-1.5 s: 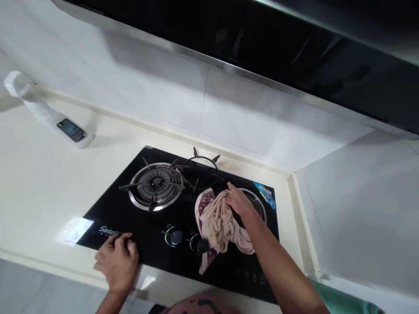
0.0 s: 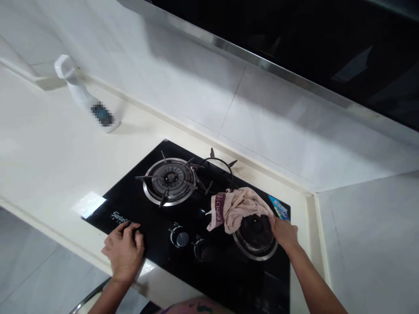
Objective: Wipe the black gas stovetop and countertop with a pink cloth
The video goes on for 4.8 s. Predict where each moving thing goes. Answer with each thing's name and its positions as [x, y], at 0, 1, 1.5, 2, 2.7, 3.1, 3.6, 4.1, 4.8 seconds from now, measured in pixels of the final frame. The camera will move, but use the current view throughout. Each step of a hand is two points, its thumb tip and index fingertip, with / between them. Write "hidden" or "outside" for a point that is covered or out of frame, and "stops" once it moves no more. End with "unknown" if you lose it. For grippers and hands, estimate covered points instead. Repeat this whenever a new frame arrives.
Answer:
pink cloth with purple band: [240, 208] [231, 203] [230, 203] [229, 203] [223, 212] [223, 220] [243, 246] [241, 242] [247, 258]
left hand: [137, 229]/[137, 227] [140, 223]/[136, 220] [139, 222]/[135, 219] [139, 221]/[135, 218] [139, 221]/[135, 219] [138, 223]/[136, 220] [138, 224]/[138, 222] [137, 223]/[135, 222] [233, 252]/[234, 232]
right hand: [270, 217]/[269, 220] [250, 201]/[251, 199] [244, 195]/[247, 198] [243, 203]/[242, 201] [232, 218]/[231, 216] [232, 243]/[228, 231] [276, 274]/[264, 255] [219, 233]/[223, 215] [260, 288]/[261, 270]

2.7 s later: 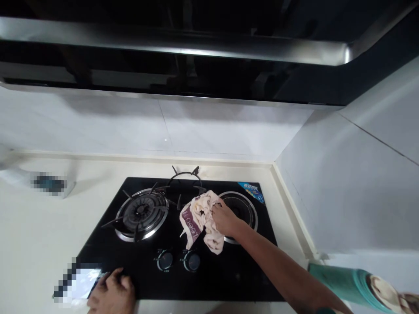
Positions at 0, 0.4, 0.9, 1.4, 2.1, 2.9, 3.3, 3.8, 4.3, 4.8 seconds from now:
pink cloth with purple band: [204, 219] [208, 226] [234, 240] [229, 237] [240, 249] [239, 233] [240, 252] [225, 249] [216, 234] [225, 241]
left hand: [124, 270]/[121, 270] [123, 272]/[122, 271] [123, 273]/[124, 272] [121, 273]/[121, 273] [225, 250]/[221, 232] [215, 228]/[215, 209] [229, 256]/[227, 235] [215, 230]/[220, 226] [209, 221]/[208, 209] [218, 201]/[223, 203]
right hand: [214, 220]/[214, 218] [222, 242]/[216, 234] [266, 249]/[253, 238] [208, 240]/[206, 222] [259, 270]/[255, 253] [251, 204]/[246, 205] [247, 230]/[246, 225] [233, 242]/[230, 242] [234, 239]/[227, 230] [258, 253]/[259, 242]

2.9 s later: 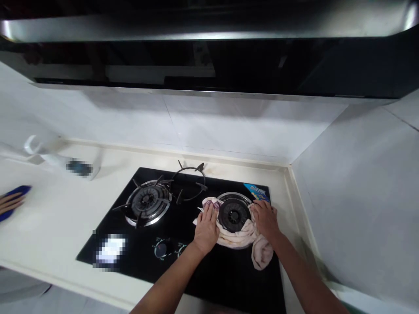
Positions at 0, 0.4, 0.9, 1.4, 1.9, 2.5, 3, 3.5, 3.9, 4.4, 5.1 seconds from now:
pink cloth with purple band: [238, 236] [237, 256] [221, 251] [213, 233] [223, 242] [218, 236] [216, 233] [215, 240] [214, 235] stops
left hand: [214, 227]/[217, 208] [224, 257]/[225, 236] [213, 229]/[219, 226] [208, 219]/[209, 207] [221, 201]/[226, 203] [253, 204]/[251, 203] [232, 197]/[230, 196] [212, 209]/[215, 208] [229, 197]/[228, 196] unknown
right hand: [255, 209]/[250, 208] [246, 235]/[247, 230] [229, 245]/[227, 244] [230, 243]/[225, 232] [255, 261]/[258, 250] [257, 262]/[256, 253] [258, 262]/[256, 252] [257, 262]/[257, 252] [258, 263]/[256, 253] [258, 261]/[256, 251] [258, 260]/[255, 250]

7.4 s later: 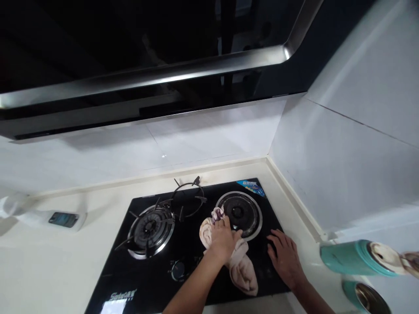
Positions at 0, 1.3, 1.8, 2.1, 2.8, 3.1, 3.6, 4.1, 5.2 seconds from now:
pink cloth with purple band: [232, 251] [263, 237] [252, 241] [261, 249] [271, 251] [270, 268] [244, 282] [248, 267] outside
left hand: [238, 229]/[226, 216] [255, 256]/[252, 242] [229, 256]/[237, 242] [236, 262]/[243, 247] [245, 271]/[250, 257] [251, 275]/[251, 257] [243, 271]/[225, 244] [247, 251]/[231, 238] [181, 309]/[173, 304]
right hand: [270, 244]/[267, 238] [260, 214]/[259, 209] [242, 259]/[244, 238] [264, 261]/[262, 244] [276, 249]/[277, 234] [269, 274]/[268, 259] [241, 265]/[236, 264] [266, 244]/[257, 237] [297, 313]/[293, 290]

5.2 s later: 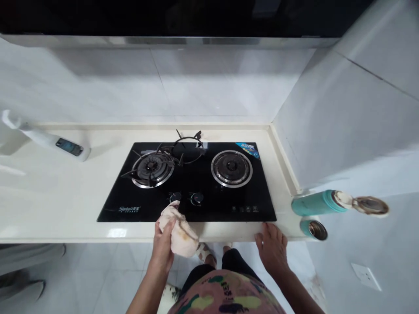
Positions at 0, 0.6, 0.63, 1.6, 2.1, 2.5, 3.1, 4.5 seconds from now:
pink cloth with purple band: [179, 231] [165, 240] [165, 240] [167, 241] [164, 246] stops
left hand: [175, 216]/[168, 215] [159, 226]/[154, 224] [159, 226]/[153, 224] [160, 228]/[156, 224] [157, 232]/[153, 229] [158, 232]/[153, 230] [158, 231]/[154, 228] [155, 234]/[151, 232]
right hand: [259, 234]/[260, 222] [238, 235]/[238, 226] [240, 235]/[239, 227] [255, 231]/[253, 225] [248, 232]/[242, 228] [252, 242]/[239, 228] [251, 238]/[240, 227] [232, 238]/[227, 225]

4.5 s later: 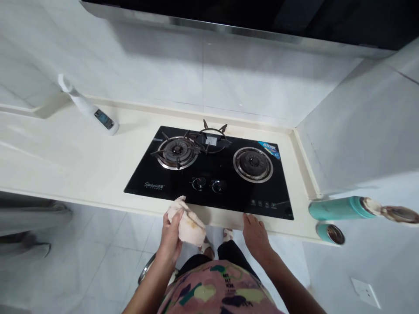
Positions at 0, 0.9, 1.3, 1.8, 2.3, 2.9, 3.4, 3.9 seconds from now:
pink cloth with purple band: [188, 223] [197, 219] [223, 214] [281, 200] [276, 195] [225, 207] [214, 211] [234, 163]
left hand: [182, 209]/[176, 207] [193, 204]/[185, 203] [221, 202]/[208, 199] [280, 190]/[268, 186] [257, 197]/[250, 196] [216, 206]/[212, 210] [164, 211]/[160, 211] [164, 213]/[165, 214]
right hand: [247, 228]/[241, 216] [237, 237]/[233, 234] [244, 224]/[244, 201] [285, 195]/[280, 189] [272, 185]/[277, 179] [214, 220]/[211, 208] [214, 201]/[211, 193] [234, 160]/[238, 156]

